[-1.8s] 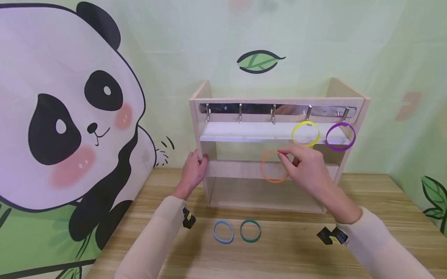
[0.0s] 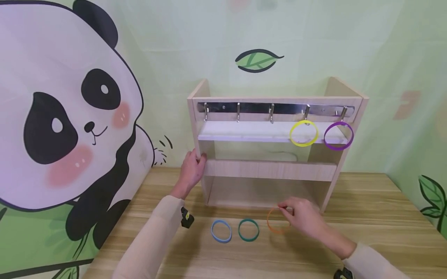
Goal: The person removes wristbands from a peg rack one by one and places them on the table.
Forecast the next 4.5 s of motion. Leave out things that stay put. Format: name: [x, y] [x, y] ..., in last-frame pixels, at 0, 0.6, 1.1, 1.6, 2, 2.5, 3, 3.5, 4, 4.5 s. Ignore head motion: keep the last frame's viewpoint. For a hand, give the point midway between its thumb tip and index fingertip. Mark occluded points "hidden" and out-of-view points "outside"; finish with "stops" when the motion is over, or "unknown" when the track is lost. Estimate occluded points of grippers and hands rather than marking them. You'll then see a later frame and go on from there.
orange wristband: [279, 222] [278, 232] [278, 236] [277, 236] [276, 234] [275, 231] stops
right hand: [272, 203] [270, 213] [271, 217] [270, 217] [269, 215] [268, 213] [268, 213] [267, 213] [271, 210] [274, 210]

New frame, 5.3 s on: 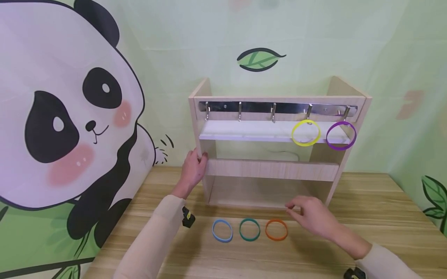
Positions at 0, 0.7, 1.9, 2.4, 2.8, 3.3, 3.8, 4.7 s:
right hand: [278, 205] [287, 193] [302, 175] [306, 162] [308, 148] [307, 134] [305, 128] [303, 125]

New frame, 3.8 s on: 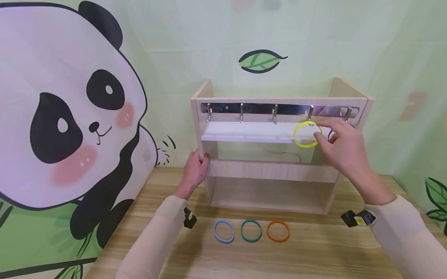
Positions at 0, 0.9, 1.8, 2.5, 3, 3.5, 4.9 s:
yellow wristband: [307, 134] [309, 138] [311, 143] [309, 162] [306, 176] [303, 188] [305, 213]
right hand: [307, 129] [305, 126] [307, 131] [303, 149] [300, 162] [296, 173] [297, 198]

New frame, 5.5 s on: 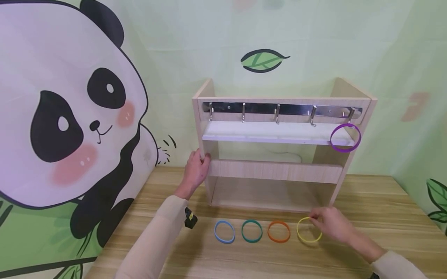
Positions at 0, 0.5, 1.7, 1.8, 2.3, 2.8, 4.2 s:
right hand: [300, 213] [299, 217] [296, 217] [296, 217] [296, 216] [299, 211] [312, 180]

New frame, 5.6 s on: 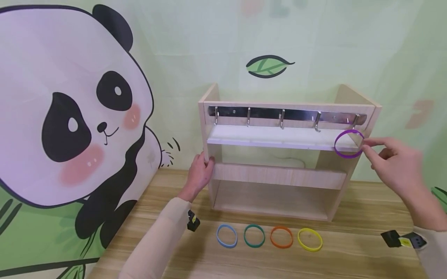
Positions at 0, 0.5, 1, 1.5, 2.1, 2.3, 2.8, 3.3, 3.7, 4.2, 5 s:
purple wristband: [349, 143] [349, 144] [346, 144] [351, 146] [356, 150] [355, 155] [352, 175] [345, 192] [341, 208] [339, 224] [339, 239]
right hand: [350, 145] [350, 141] [347, 142] [347, 138] [352, 137] [350, 142] [344, 162] [336, 179] [331, 193] [328, 208] [328, 221]

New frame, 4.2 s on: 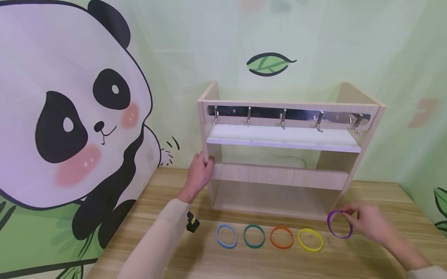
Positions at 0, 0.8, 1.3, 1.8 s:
purple wristband: [340, 225] [340, 240] [341, 240] [338, 238]
right hand: [329, 208] [328, 222] [328, 223] [324, 222]

